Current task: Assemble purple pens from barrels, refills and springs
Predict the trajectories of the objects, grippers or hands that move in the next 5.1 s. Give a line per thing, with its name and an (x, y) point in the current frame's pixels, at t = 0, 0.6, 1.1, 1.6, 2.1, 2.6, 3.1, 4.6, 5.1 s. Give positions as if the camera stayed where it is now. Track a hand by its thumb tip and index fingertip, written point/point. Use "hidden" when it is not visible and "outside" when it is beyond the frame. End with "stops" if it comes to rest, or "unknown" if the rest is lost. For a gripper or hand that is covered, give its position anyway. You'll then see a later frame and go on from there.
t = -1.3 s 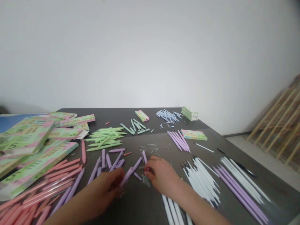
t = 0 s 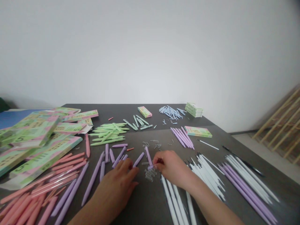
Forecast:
small purple pen plunger: (151, 167) (152, 164) (150, 161) (145, 171) (142, 168) (138, 164) (136, 163) (140, 165) (138, 168)
small clear pen part: hidden hidden hidden (140, 168) (136, 165) (132, 163) (129, 162) (136, 166) (134, 169)
left hand: (133, 182)/(140, 175) (148, 188)/(149, 190) (143, 178)/(149, 180) (143, 167)/(138, 168) (138, 167)/(136, 164) (131, 163)/(130, 163) (131, 164)/(130, 165) (139, 170)/(138, 174) (136, 172)/(139, 172)
right hand: (156, 166)/(154, 168) (156, 164)/(155, 165) (153, 157)/(155, 160) (147, 169)/(143, 170) (152, 158)/(144, 161) (145, 169)/(141, 169) (145, 167)/(137, 166) (146, 166)/(141, 167) (143, 168)/(140, 170)

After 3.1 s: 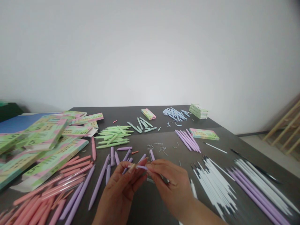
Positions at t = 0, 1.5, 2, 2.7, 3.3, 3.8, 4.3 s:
small purple pen plunger: (142, 167) (146, 170) (144, 173) (144, 174) (145, 174) (157, 177) (149, 196)
small clear pen part: (135, 166) (142, 171) (140, 174) (141, 175) (142, 175) (138, 167) (145, 175)
left hand: (136, 168)/(135, 170) (145, 175)/(144, 179) (142, 177)/(145, 177) (138, 179)/(144, 178) (141, 179)/(145, 176) (139, 171)/(139, 172) (144, 176)/(144, 180)
right hand: (151, 172)/(143, 171) (152, 171)/(147, 172) (149, 173)/(146, 175) (149, 173)/(147, 177) (149, 169)/(150, 183) (158, 175)/(158, 177) (156, 198)/(155, 196)

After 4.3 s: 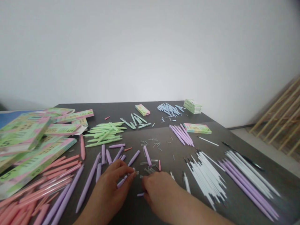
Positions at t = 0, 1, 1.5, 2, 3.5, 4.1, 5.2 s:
small clear pen part: (137, 173) (131, 165) (106, 157) (71, 145) hidden (116, 158) (129, 169)
small pale purple clicker piece: hidden hidden hidden hidden hidden (127, 156) (133, 168)
left hand: (135, 173)/(137, 177) (132, 167)/(129, 170) unknown
right hand: (148, 195)/(148, 192) (157, 162)/(156, 166) (184, 130)/(182, 131) (182, 133)/(180, 132) (123, 161)/(121, 166) (126, 156)/(125, 154) (138, 169)/(132, 164)

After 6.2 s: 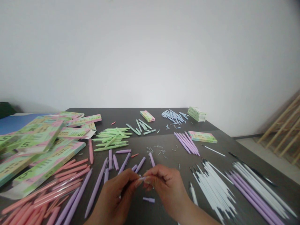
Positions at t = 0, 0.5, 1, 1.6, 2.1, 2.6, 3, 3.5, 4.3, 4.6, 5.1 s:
purple pen barrel: (130, 189) (130, 189) (130, 189) (131, 173) (133, 172) (130, 176) (135, 189) (124, 197) stops
small pale purple clicker piece: (144, 178) (142, 181) (151, 164) (155, 160) (154, 162) (153, 163) (153, 163) (156, 159) (157, 158) (156, 159) (151, 164)
left hand: (141, 183)/(143, 191) (136, 186)/(142, 189) (135, 175)/(132, 181) (136, 173)/(135, 178) (128, 173)/(132, 173) (129, 168)/(135, 169) (135, 191)/(133, 195) (105, 160)/(101, 165) (127, 166)/(125, 167) (123, 167)/(123, 169) (134, 165)/(128, 150)
right hand: (144, 180)/(143, 183) (143, 178)/(143, 185) (153, 165)/(153, 164) (160, 159)/(157, 160) (158, 161)/(156, 163) (158, 161)/(156, 164) (158, 161)/(156, 163) (161, 158)/(158, 158) (161, 157)/(159, 157) (160, 159)/(158, 159) (155, 163)/(154, 165)

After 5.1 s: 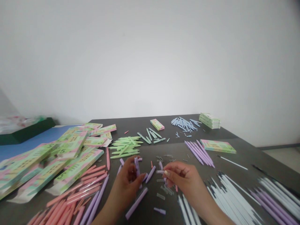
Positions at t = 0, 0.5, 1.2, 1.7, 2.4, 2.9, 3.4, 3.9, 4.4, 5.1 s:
small pale purple clicker piece: (160, 172) (150, 189) (157, 184) hidden hidden hidden hidden hidden hidden hidden
purple pen barrel: (138, 170) (141, 179) (149, 177) (155, 182) (155, 179) (154, 179) (153, 180) (145, 181) (142, 182) (151, 180)
white pen refill: hidden hidden hidden hidden hidden hidden hidden (205, 171) (149, 186) (149, 186)
left hand: (145, 172)/(140, 157) (145, 171)/(141, 171) (150, 176)/(144, 171) (153, 182)/(154, 176) (145, 178)/(146, 169) unknown
right hand: (163, 171)/(163, 173) (157, 191)/(153, 193) (158, 188)/(157, 189) (154, 194)/(151, 191) (195, 164)/(191, 166) (242, 168)/(237, 169) (226, 176)/(227, 173) (209, 169)/(203, 163) (157, 200)/(150, 193) (151, 193)/(150, 193)

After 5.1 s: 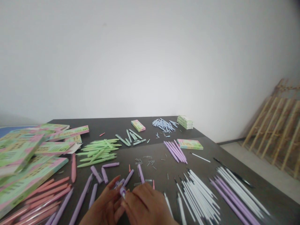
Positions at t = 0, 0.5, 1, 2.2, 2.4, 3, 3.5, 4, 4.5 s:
purple pen barrel: (122, 191) (117, 186) (116, 187) (120, 190) (120, 190) (115, 186) (113, 184) (110, 181) (106, 178)
white pen refill: (124, 195) (120, 190) (120, 190) (126, 194) (126, 195) (121, 189) (118, 187) (115, 183) (112, 179)
small metal spring: hidden hidden hidden (126, 199) (127, 200) (127, 191) (123, 189) (119, 184) (116, 180)
tapered purple pen front section: (128, 178) (128, 178) (128, 178) (128, 178) (128, 178) (128, 178) (128, 178) (128, 178) (125, 184)
left hand: (124, 192)/(120, 178) (115, 189)/(115, 178) (115, 189)/(114, 180) (121, 189)/(116, 181) (120, 189)/(116, 182) (114, 185)/(111, 180) (113, 183)/(110, 179) (108, 181)/(106, 177) (106, 180)/(103, 176)
right hand: (125, 203)/(123, 203) (169, 171)/(172, 167) (169, 172)/(165, 175) (131, 205)/(125, 198) (130, 207)/(123, 198) (145, 200)/(141, 200) (156, 175)/(152, 177) (151, 171)/(147, 169) (130, 184)/(127, 182)

